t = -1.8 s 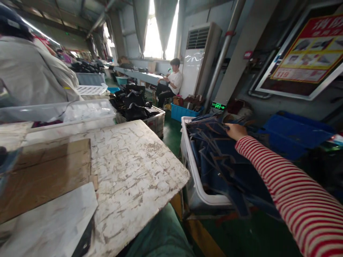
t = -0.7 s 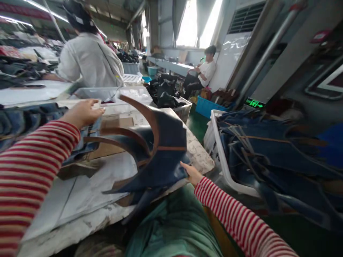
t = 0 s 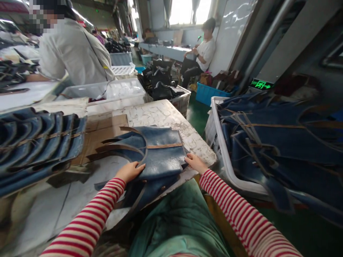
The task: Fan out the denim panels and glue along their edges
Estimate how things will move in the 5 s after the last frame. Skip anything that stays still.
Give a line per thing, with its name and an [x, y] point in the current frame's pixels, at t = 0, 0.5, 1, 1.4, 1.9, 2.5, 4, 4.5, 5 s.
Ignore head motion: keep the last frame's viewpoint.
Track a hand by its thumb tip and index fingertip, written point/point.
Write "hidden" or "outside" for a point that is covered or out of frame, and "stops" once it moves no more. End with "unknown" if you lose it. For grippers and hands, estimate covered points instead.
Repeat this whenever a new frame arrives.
bunch of blue denim panels: [155, 151] [152, 158] [154, 159] [152, 160] [151, 161] [151, 161] [142, 165] stops
left hand: [146, 164]/[141, 168] [156, 182]/[156, 179] [158, 193]/[156, 194] [128, 148]/[124, 146] [124, 151]/[122, 146] [127, 152]/[124, 149] [124, 150]/[127, 143] unknown
right hand: [185, 158]/[185, 155] [182, 154]/[179, 150] [178, 152]/[174, 148] [177, 150]/[172, 147] [176, 151]/[174, 145] [175, 153]/[179, 147] [169, 163]/[169, 156] [178, 167]/[181, 165] [162, 183]/[159, 182]

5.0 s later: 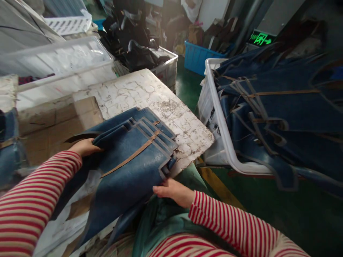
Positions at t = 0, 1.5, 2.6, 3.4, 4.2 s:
bunch of blue denim panels: [129, 161] [123, 147] [151, 137] [156, 135] hidden
left hand: [104, 148]/[99, 146] [97, 133]/[98, 130] [150, 138]/[151, 137] [152, 147]/[155, 145] unknown
right hand: [153, 189]/[150, 183] [154, 152]/[154, 158] [181, 155]/[182, 148] [178, 153]/[184, 159] unknown

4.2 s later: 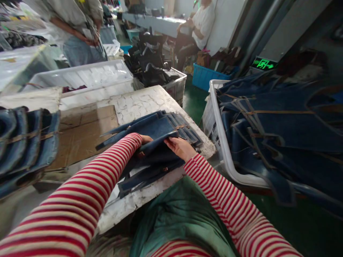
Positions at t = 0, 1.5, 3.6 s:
small bunch of blue denim panels: [287, 114] [284, 106] [130, 103]

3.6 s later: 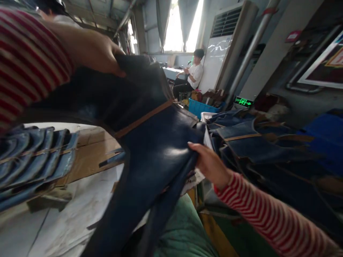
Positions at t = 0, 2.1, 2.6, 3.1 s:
small bunch of blue denim panels: [145, 128] [145, 160] [142, 160] [140, 158]
left hand: [124, 76]/[123, 72] [147, 144]/[146, 143] [141, 147]/[142, 140] [134, 140]/[133, 140]
right hand: [190, 143]/[184, 143] [166, 163]/[168, 165] [164, 160]/[167, 161] [162, 160]/[163, 164]

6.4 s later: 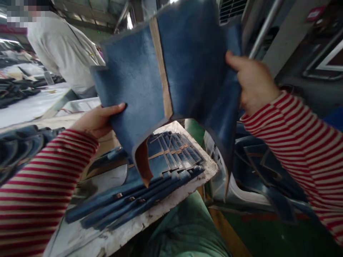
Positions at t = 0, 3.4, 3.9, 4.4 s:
small bunch of blue denim panels: [153, 161] [130, 164] [137, 161] [134, 161]
blue denim panel with tan seam: [166, 79] [194, 138] [184, 180] [186, 182]
left hand: [125, 104]/[127, 100] [124, 161]/[126, 151] [120, 165]/[118, 156] [98, 175]/[101, 172]
right hand: [224, 53]/[205, 66] [215, 100]/[207, 98] [180, 153]/[180, 146] [182, 157]/[183, 149]

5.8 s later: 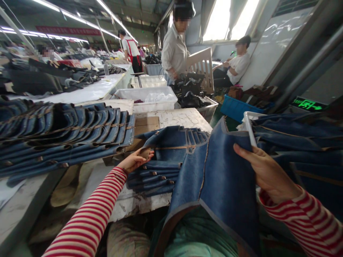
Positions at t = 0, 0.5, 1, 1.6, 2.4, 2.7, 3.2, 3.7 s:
small bunch of blue denim panels: [169, 146] [169, 146] [169, 147] [169, 146] [166, 136] stops
blue denim panel with tan seam: [215, 180] [215, 181] [215, 181] [215, 182] [176, 168] [173, 166] stops
left hand: [146, 161]/[149, 149] [148, 157]/[148, 151] [145, 162]/[147, 150] [142, 151]/[145, 150] [142, 154]/[144, 151] [140, 156]/[144, 154] [141, 155]/[146, 153] [147, 159]/[146, 152]
right hand: [232, 148]/[229, 142] [232, 149]/[229, 143] [232, 150]/[230, 144] [231, 151]/[226, 145] [149, 147]/[142, 144] stops

